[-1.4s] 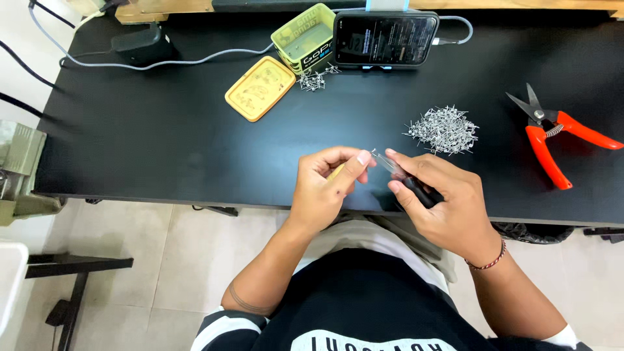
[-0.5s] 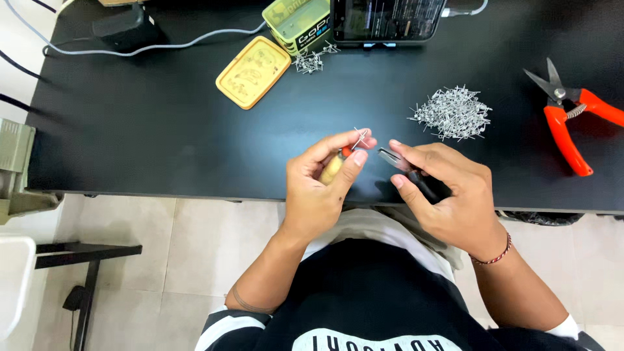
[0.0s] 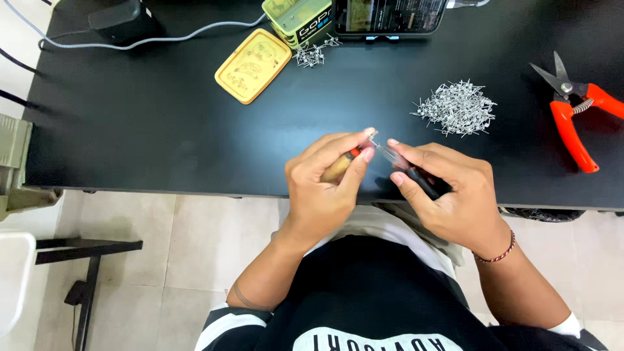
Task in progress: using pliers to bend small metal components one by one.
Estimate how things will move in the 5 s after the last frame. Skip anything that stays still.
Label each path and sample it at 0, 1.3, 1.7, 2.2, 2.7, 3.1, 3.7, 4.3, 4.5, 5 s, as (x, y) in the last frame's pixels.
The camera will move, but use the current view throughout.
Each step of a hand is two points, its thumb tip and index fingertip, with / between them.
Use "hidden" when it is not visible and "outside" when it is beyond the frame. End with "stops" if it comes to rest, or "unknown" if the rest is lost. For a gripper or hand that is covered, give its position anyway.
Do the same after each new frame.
black-handled pliers: (409, 169) (410, 167) (411, 168) (408, 172) (412, 173) (429, 168) (455, 137) (433, 144) (451, 149) (425, 159)
wooden-handled awl: (340, 165) (354, 153) (351, 167) (348, 183) (343, 170) (335, 164) (321, 141) (340, 163) (355, 184) (342, 172)
small metal pin: hidden hidden hidden hidden hidden hidden hidden hidden (405, 152) (381, 149)
left hand: (371, 147)/(371, 135) (370, 146)/(372, 132) (372, 150)/(375, 140) (360, 155)/(374, 153) (370, 151)/(375, 148) (361, 144)/(369, 140) (341, 130)/(320, 93) (365, 159)/(363, 127) (396, 176)/(399, 153) (373, 157)/(379, 145)
right hand: (394, 170)/(390, 149) (402, 172)/(394, 155) (400, 174)/(395, 157) (397, 181)/(389, 155) (402, 181)/(395, 155) (417, 176)/(413, 151) (448, 138)/(448, 140) (416, 142)/(421, 144) (408, 155)/(412, 152) (396, 183)/(409, 154)

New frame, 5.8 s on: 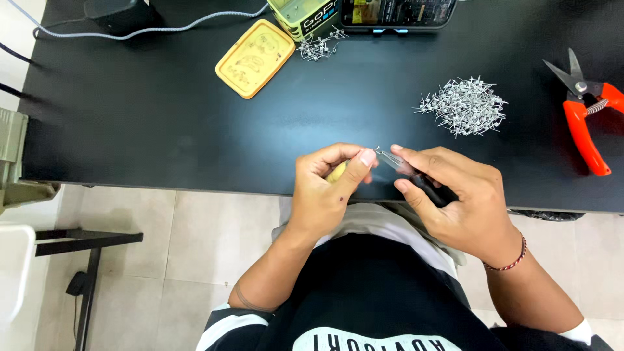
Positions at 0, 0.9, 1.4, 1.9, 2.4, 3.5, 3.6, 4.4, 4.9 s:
black-handled pliers: (411, 173) (414, 169) (413, 169) (415, 168) (423, 167) (423, 171) (422, 172) (432, 168) (418, 169)
wooden-handled awl: (338, 172) (340, 169) (345, 168) (351, 158) (352, 163) (358, 185) (357, 188) (349, 163) (348, 165)
small metal pin: (377, 150) (370, 143) (378, 140) (378, 134) (386, 139) (388, 149) (387, 150) (386, 140) (388, 141)
left hand: (369, 154)/(374, 166) (368, 161)/(371, 144) (371, 151)/(374, 134) (369, 143)/(371, 130) (384, 155)/(371, 126) (376, 158)/(386, 151) (373, 156)/(386, 155) (379, 143)/(385, 142) (380, 144)/(387, 143)
right hand: (397, 180)/(394, 153) (398, 175)/(398, 148) (398, 176)/(397, 149) (404, 178)/(403, 148) (412, 175)/(412, 153) (413, 179)/(410, 158) (413, 180)/(407, 158) (433, 180)/(426, 156) (422, 166)/(415, 151)

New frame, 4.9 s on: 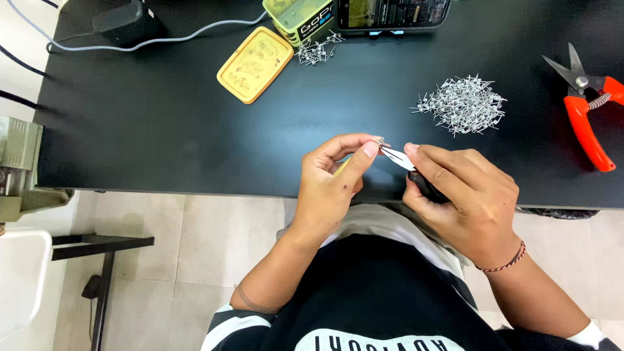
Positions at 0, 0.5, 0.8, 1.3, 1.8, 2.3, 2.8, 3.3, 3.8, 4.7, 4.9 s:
black-handled pliers: (411, 169) (421, 168) (417, 170) (415, 174) (461, 166) (471, 138) (460, 144) (480, 159) (450, 170) (409, 173) (404, 171)
wooden-handled awl: (342, 167) (343, 168) (344, 169) (342, 172) (329, 167) (320, 145) (337, 161) (373, 187) (354, 177) (338, 170) (338, 170)
small metal pin: (381, 142) (376, 143) (381, 148) (380, 151) (367, 146) hidden hidden hidden hidden hidden hidden
small metal pin: hidden hidden hidden hidden hidden hidden hidden (422, 154) (396, 159) (375, 149) (372, 146)
left hand: (373, 145)/(380, 143) (368, 150)/(373, 143) (374, 155)/(378, 147) (373, 155)/(373, 166) (362, 152)/(361, 150) (341, 132)/(320, 92) (364, 151)/(358, 130) (411, 180)/(417, 158) (390, 167)/(394, 154) (367, 154)/(373, 164) (364, 149)/(360, 160)
right hand: (416, 166)/(406, 151) (423, 178)/(410, 150) (412, 177)/(405, 150) (409, 180)/(402, 157) (453, 171)/(451, 148) (467, 140)/(465, 138) (454, 145)/(452, 137) (431, 155)/(435, 151) (409, 179)/(423, 150) (396, 179)/(391, 154) (394, 182)/(389, 152)

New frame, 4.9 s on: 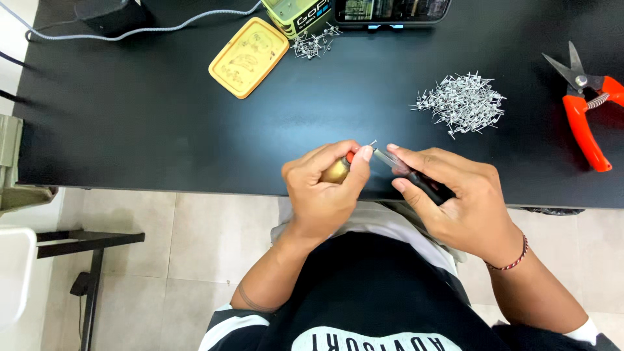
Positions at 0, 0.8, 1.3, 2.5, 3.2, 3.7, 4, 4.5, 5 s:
black-handled pliers: (406, 171) (409, 166) (409, 163) (414, 164) (417, 165) (419, 166) (422, 166) (439, 157) (456, 24)
wooden-handled awl: (337, 170) (335, 167) (341, 161) hidden (343, 164) (344, 167) (344, 163) (293, 129) (301, 135)
small metal pin: (373, 144) (365, 138) (375, 133) (379, 134) (382, 139) (386, 140) (384, 140) hidden hidden
left hand: (365, 148)/(361, 159) (366, 158)/(367, 137) (368, 143)/(370, 126) (367, 147)/(374, 135) (373, 154)/(377, 139) (375, 150)/(380, 139) (376, 142)/(380, 143) (309, 114)/(278, 62) (319, 125)/(319, 112)
right hand: (395, 182)/(391, 151) (394, 173)/(393, 146) (399, 172)/(396, 143) (405, 174)/(401, 146) (406, 173)/(404, 150) (409, 174)/(405, 151) (412, 177)/(409, 146) (429, 164)/(427, 143) (442, 28)/(469, 46)

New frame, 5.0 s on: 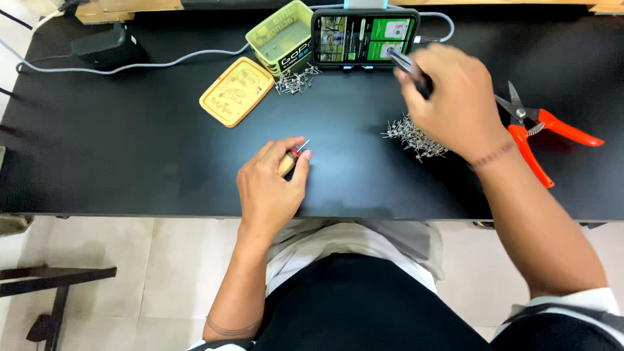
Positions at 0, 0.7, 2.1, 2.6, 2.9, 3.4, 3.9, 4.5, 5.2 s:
black-handled pliers: (414, 71) (350, 11) (451, 174) (424, 171) (387, 175) (375, 186) (371, 187) (377, 185) (371, 183)
wooden-handled awl: (288, 162) (282, 161) (344, 203) (339, 199) (317, 189) (313, 188) stops
small metal pin: hidden hidden (402, 175) (377, 179) (352, 168) (343, 167) (341, 166) (334, 161) (339, 159)
left hand: (304, 153)/(304, 141) (299, 153)/(300, 143) (372, 195)/(379, 175) (374, 191)/(373, 172) (345, 173)/(348, 170) (333, 172)/(336, 170) (336, 170)/(332, 181) (325, 165)/(339, 159) (334, 168)/(336, 153)
right hand: (403, 74)/(426, 88) (338, 21)/(353, 12) (407, 175)/(406, 174) (382, 177)/(381, 174) (379, 198)/(380, 171) (365, 194)/(361, 171) (365, 200)/(360, 172) (367, 194)/(364, 169) (362, 193)/(360, 168)

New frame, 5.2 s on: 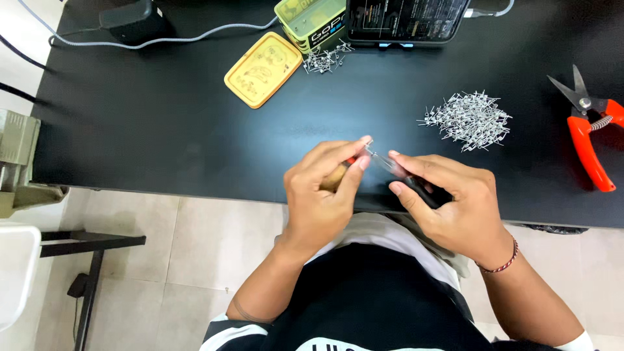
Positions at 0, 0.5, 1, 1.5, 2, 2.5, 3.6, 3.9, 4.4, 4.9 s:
black-handled pliers: (403, 175) (402, 173) (405, 172) (408, 173) (409, 176) (404, 178) (461, 140) (453, 143) (425, 148) (470, 164)
wooden-handled awl: (336, 175) (340, 163) (332, 168) hidden hidden hidden (320, 145) (318, 149) (319, 151) (364, 199)
left hand: (364, 157)/(367, 140) (359, 149)/(353, 137) (361, 157)/(368, 145) (359, 152)/(366, 143) (363, 159)/(367, 150) (361, 166)/(370, 156) (338, 136)/(324, 93) (338, 141)/(329, 111) (339, 142)/(336, 124) (400, 194)/(407, 172)
right hand: (392, 185)/(391, 158) (397, 186)/(393, 159) (399, 183)/(396, 158) (400, 185)/(393, 157) (401, 186)/(394, 160) (400, 187)/(395, 165) (450, 143)/(452, 140) (438, 145)/(438, 141) (418, 153)/(413, 147) (416, 178)/(426, 172)

